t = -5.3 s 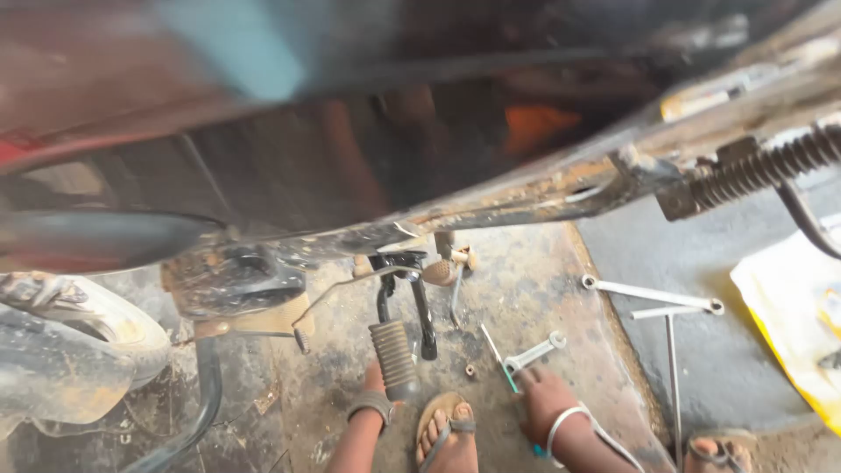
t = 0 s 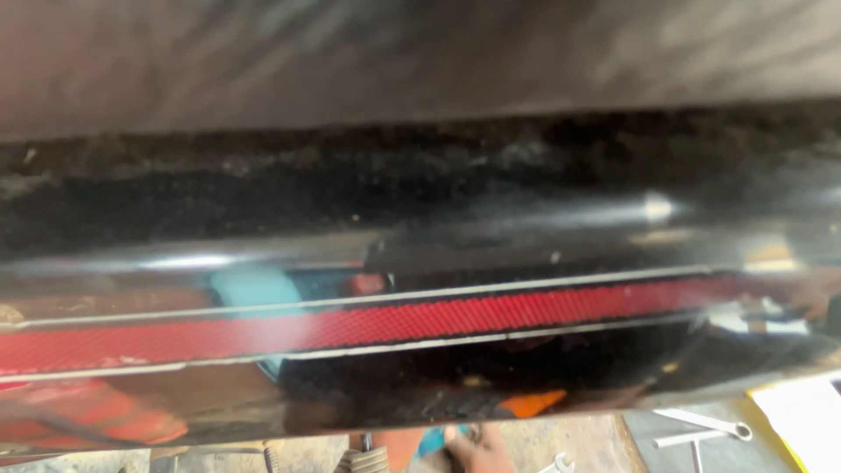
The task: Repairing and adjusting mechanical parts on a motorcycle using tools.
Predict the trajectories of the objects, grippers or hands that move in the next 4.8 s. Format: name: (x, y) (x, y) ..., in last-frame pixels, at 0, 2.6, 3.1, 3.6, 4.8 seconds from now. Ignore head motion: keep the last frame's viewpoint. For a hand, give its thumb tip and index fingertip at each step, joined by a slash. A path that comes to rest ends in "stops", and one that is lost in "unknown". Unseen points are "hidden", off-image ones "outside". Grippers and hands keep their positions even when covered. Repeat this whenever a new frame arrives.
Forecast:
green-handled screwdriver: (453, 438) (534, 428) hidden hidden hidden
right hand: (449, 426)/(459, 395) (709, 331)/(713, 319) outside outside/(507, 471) (445, 437)/(456, 431)

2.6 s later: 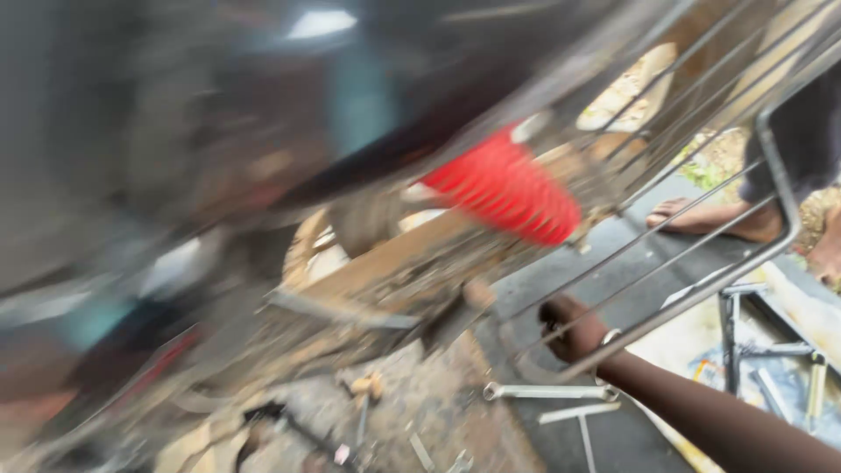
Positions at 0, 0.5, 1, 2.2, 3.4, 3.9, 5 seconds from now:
green-handled screwdriver: (424, 456) hidden hidden hidden hidden outside outside
right hand: (550, 322)/(550, 311) outside outside outside outside outside outside

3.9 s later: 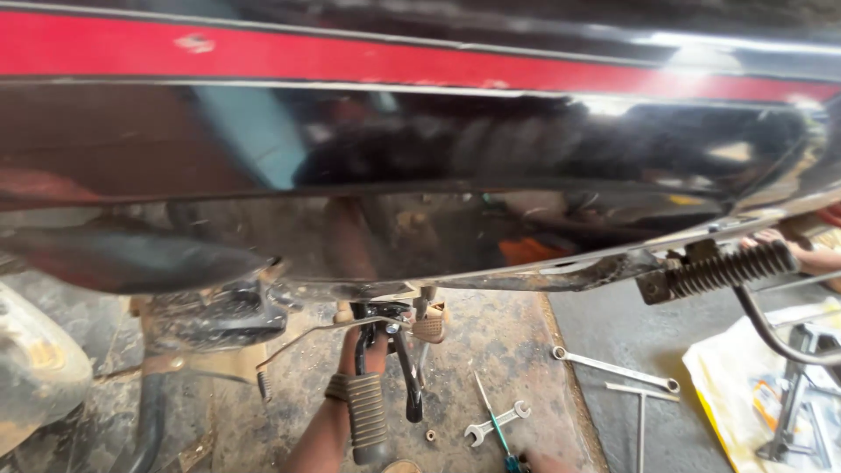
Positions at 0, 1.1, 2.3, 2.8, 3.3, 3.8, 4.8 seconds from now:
green-handled screwdriver: (499, 432) (445, 357) (517, 453) (488, 459) stops
black side stand: (409, 374) (409, 374) (406, 356) (405, 372) (418, 374) (429, 374) (414, 375)
left hand: (392, 328)/(400, 317) (386, 329)/(400, 316) (420, 303)/(406, 306) (424, 317)/(418, 320) (443, 348)/(426, 335) (446, 349)/(431, 322) (421, 346)/(421, 330)
right hand: (525, 433)/(529, 425) (476, 402)/(456, 359) outside/(535, 467) (460, 379)/(467, 354) (467, 328)/(452, 332) (454, 324)/(434, 317) (425, 336)/(419, 330)

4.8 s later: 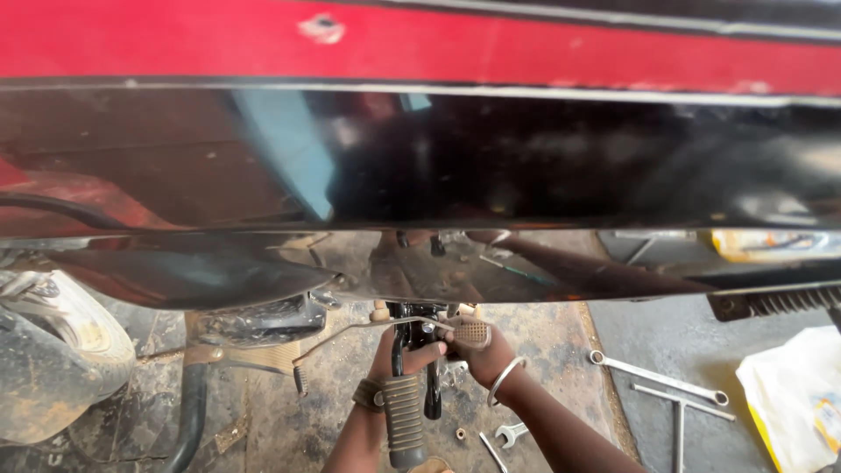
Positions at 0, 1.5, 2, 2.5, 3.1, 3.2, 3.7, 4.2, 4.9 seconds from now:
steel pliers: hidden hidden hidden hidden (479, 352) (529, 393) outside outside outside
left hand: (442, 345)/(443, 329) (398, 321)/(406, 311) (400, 323)/(405, 310) (407, 329)/(409, 322) (410, 317)/(411, 316) (399, 308)/(405, 314) (416, 325)/(416, 310) (417, 327)/(418, 314) (432, 361)/(425, 337)
right hand: (446, 335)/(441, 327) (438, 322)/(452, 323) (432, 322)/(441, 324) (433, 333)/(435, 328) (473, 363)/(477, 339) (516, 402)/(528, 387) outside outside/(515, 469) (498, 388)/(502, 384)

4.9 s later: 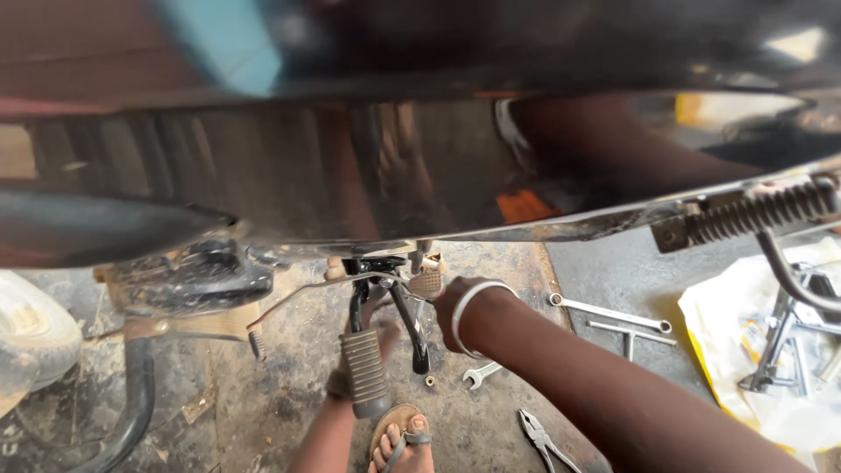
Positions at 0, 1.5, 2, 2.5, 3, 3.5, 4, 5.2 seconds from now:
green-handled screwdriver: hidden (491, 296) hidden hidden hidden (519, 305) (489, 314) (507, 347)
silver hooked spring: hidden (438, 287) (484, 288) (490, 275) (471, 282) (472, 280) (455, 290) (472, 392)
black side stand: (410, 326) (404, 314) (445, 319) (443, 298) (431, 315) (403, 310) stops
left hand: (400, 318)/(392, 297) (415, 307)/(411, 292) (440, 275)/(429, 268) (442, 283)/(431, 258) (423, 299)/(414, 268) (408, 324)/(430, 314) (437, 333)/(417, 335) (409, 348)/(392, 347)
right hand: (462, 332)/(467, 329) (467, 332)/(474, 330) (491, 326)/(488, 317) (499, 330)/(492, 319) (493, 344)/(492, 332) (497, 344)/(494, 339) (470, 354)/(471, 346) (490, 379)/(498, 372)

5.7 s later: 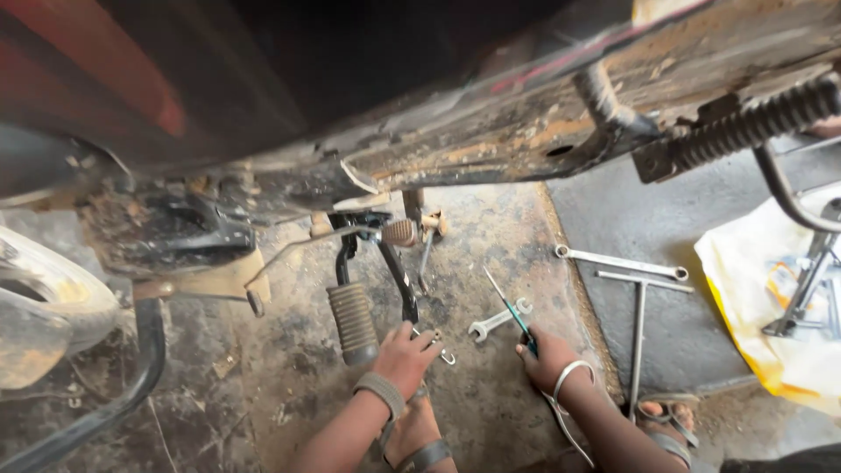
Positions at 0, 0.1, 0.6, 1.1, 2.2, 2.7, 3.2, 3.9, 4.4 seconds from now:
green-handled screwdriver: (515, 317) (514, 315) (499, 319) (540, 361) stops
steel pliers: (562, 420) (562, 420) (562, 420) (551, 383) (609, 419) (602, 416) (574, 404) (575, 393) (557, 392)
silver hooked spring: (432, 346) (434, 350) (456, 357) (474, 372) (549, 338) (545, 340) (528, 326) (521, 316) (515, 309)
left hand: (425, 358)/(437, 346) (424, 359)/(435, 347) (449, 352)/(461, 345) (479, 377)/(489, 356) (563, 411)/(550, 387) (545, 420)/(525, 421) (501, 386)/(493, 397) (500, 378)/(491, 376) (495, 360)/(487, 357)
right hand: (519, 349)/(526, 341) (521, 352)/(531, 344) (522, 359)/(533, 339) (559, 401)/(568, 383) outside/(647, 420) outside/(620, 409) outside/(564, 395) outside/(560, 415) outside/(543, 397)

